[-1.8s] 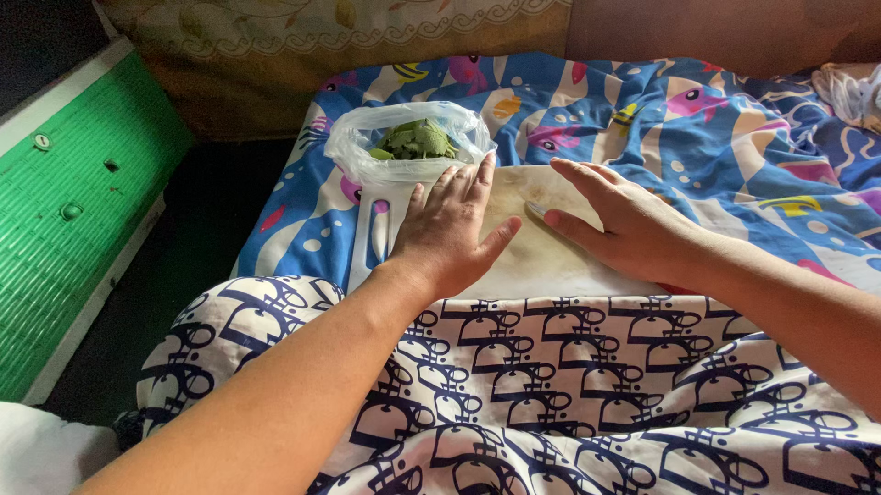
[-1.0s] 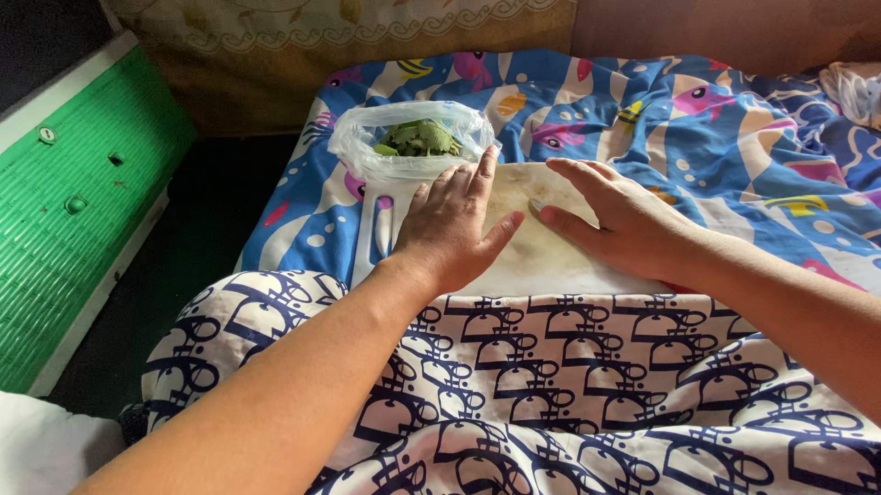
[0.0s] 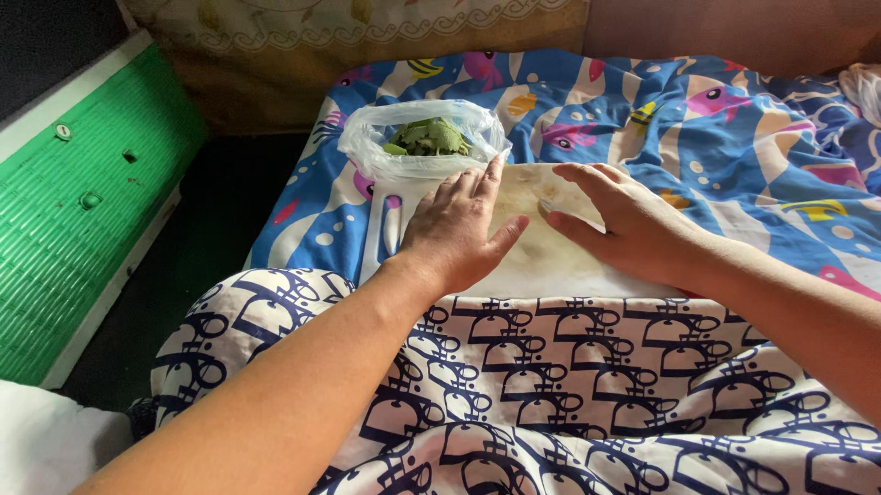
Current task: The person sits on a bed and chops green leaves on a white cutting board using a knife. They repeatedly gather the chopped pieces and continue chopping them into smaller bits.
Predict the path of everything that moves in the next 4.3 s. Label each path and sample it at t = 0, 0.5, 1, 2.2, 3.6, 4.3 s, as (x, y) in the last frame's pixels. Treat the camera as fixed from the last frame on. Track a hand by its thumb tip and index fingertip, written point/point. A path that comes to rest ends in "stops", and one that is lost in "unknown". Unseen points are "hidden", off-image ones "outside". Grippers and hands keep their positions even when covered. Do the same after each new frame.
red-handled kitchen knife: (545, 208) (545, 208) (545, 208) (545, 208) (545, 208) (619, 246)
small bunch of green leaves: hidden hidden hidden hidden (403, 139) (489, 180)
left hand: (525, 222)/(496, 150) (495, 189)/(475, 190) (501, 195)/(485, 202) (473, 144)/(454, 108) (401, 133)/(375, 120) (480, 157)/(474, 159)
right hand: (552, 221)/(556, 168) (573, 217)/(572, 200) (648, 196)/(627, 195) (549, 164)/(551, 128) (526, 174)/(524, 155) (614, 267)/(628, 244)

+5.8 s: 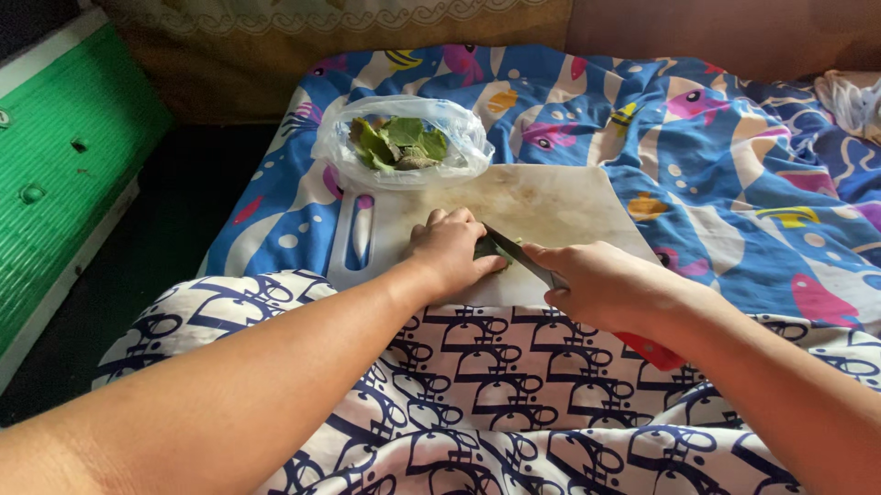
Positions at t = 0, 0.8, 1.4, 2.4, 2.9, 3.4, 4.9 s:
red-handled kitchen knife: (553, 281) (596, 319) (563, 280) (577, 288) (530, 275) (570, 332) (549, 302)
right hand: (550, 299)/(528, 244) (598, 340)/(562, 280) (554, 295)/(534, 237) (576, 309)/(549, 245) (533, 289)/(514, 240) (576, 357)/(539, 285) (549, 318)/(524, 256)

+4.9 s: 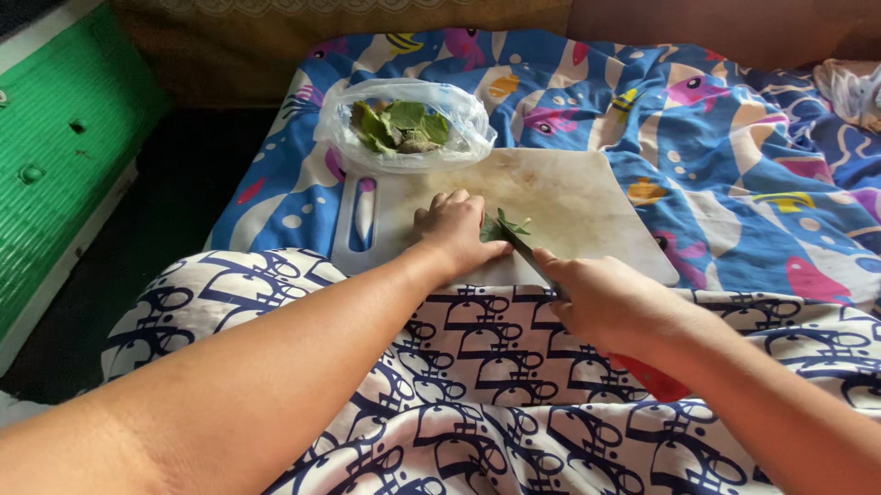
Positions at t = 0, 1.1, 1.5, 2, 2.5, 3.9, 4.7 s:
red-handled kitchen knife: (553, 285) (544, 268) (557, 284) (538, 273) (538, 269) (560, 293) (546, 268)
left hand: (511, 251)/(478, 223) (500, 253)/(488, 233) stops
right hand: (552, 303)/(528, 243) (542, 285)/(518, 232) (564, 303)/(533, 248) (553, 298)/(525, 238) (573, 319)/(543, 254) (573, 319)/(540, 249) (549, 282)/(515, 234)

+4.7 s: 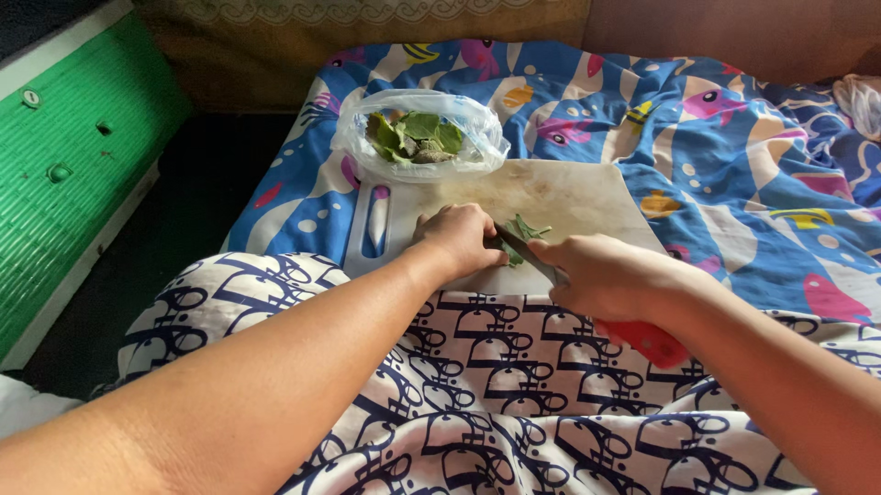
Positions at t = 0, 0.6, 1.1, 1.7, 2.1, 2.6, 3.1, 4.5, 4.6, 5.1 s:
red-handled kitchen knife: (556, 278) (551, 293) (580, 318) (555, 289) (540, 272) (567, 309) (554, 294) (539, 280) (528, 275) (568, 310)
right hand: (559, 292)/(525, 242) (562, 312)/(529, 255) (603, 351)/(568, 288) (551, 304)/(530, 244) (549, 288)/(512, 245) (570, 327)/(533, 267) (558, 310)/(523, 249) (560, 318)/(528, 255) (549, 308)/(520, 248) (585, 340)/(551, 279)

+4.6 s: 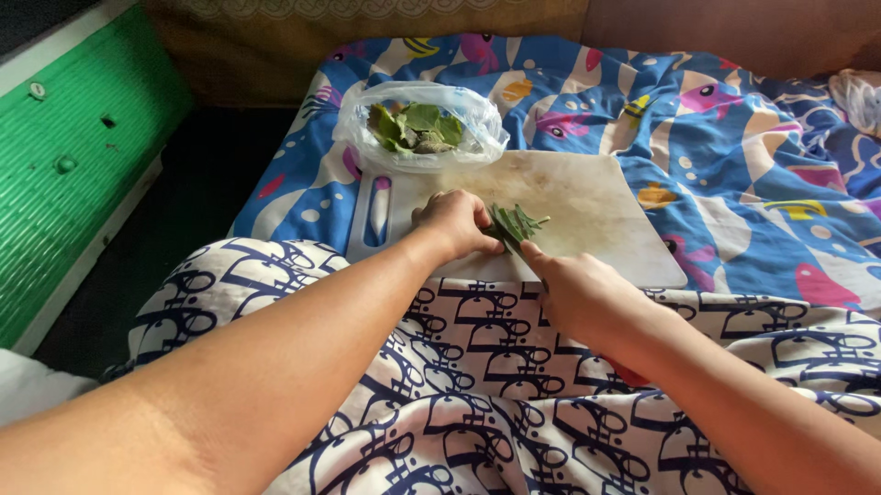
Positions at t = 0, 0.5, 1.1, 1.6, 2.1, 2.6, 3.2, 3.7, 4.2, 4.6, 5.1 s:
red-handled kitchen knife: (529, 264) (568, 298) (518, 247) (580, 241) (578, 269) (562, 270) (555, 283) (540, 290) (602, 309) (638, 266) (622, 276)
left hand: (498, 253)/(483, 230) (500, 254)/(485, 232) (499, 256)/(485, 236) (490, 242)/(479, 223) (494, 245)/(482, 223) (494, 240)/(490, 229) (491, 243)/(488, 237) (493, 244)/(489, 240) (483, 237)/(480, 233) (491, 241)/(541, 200) (503, 241)/(507, 227)
right hand: (549, 296)/(521, 238) (584, 326)/(551, 268) (549, 280)/(522, 226) (553, 256)/(549, 204) (559, 287)/(536, 232) (549, 291)/(522, 233) (556, 301)/(529, 257) (558, 322)/(530, 263) (583, 331)/(568, 293) (605, 274)/(605, 222) (592, 288)/(587, 238)

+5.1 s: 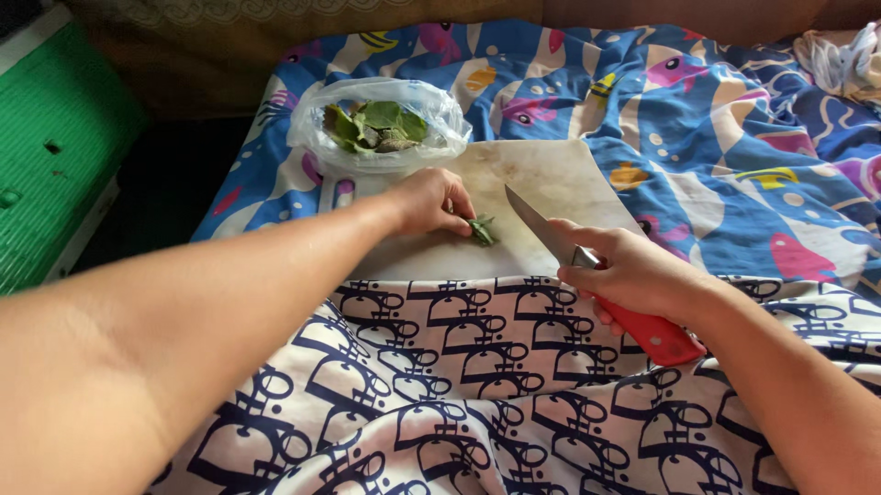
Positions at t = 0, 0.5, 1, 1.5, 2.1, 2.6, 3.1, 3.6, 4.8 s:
red-handled kitchen knife: (584, 260) (567, 270) (577, 263) (569, 266) (581, 264) (562, 271) (569, 272) (553, 272) (537, 276)
small bunch of green leaves: (479, 228) (480, 223) (478, 221) (452, 210) (505, 224) (493, 222) stops
left hand: (467, 234)/(470, 220) (472, 228)/(469, 213) (469, 227)/(466, 212) (443, 205)/(442, 199) (498, 226)/(491, 223) (497, 231)/(489, 222) (490, 231)/(488, 227) (494, 225)/(488, 222) (490, 227)/(485, 220)
right hand: (554, 275)/(547, 224) (540, 290)/(530, 233) (547, 285)/(540, 228) (541, 286)/(526, 227) (556, 282)/(550, 224) (543, 289)/(534, 232) (545, 288)/(538, 229) (537, 290)/(526, 228) (533, 292)/(515, 230)

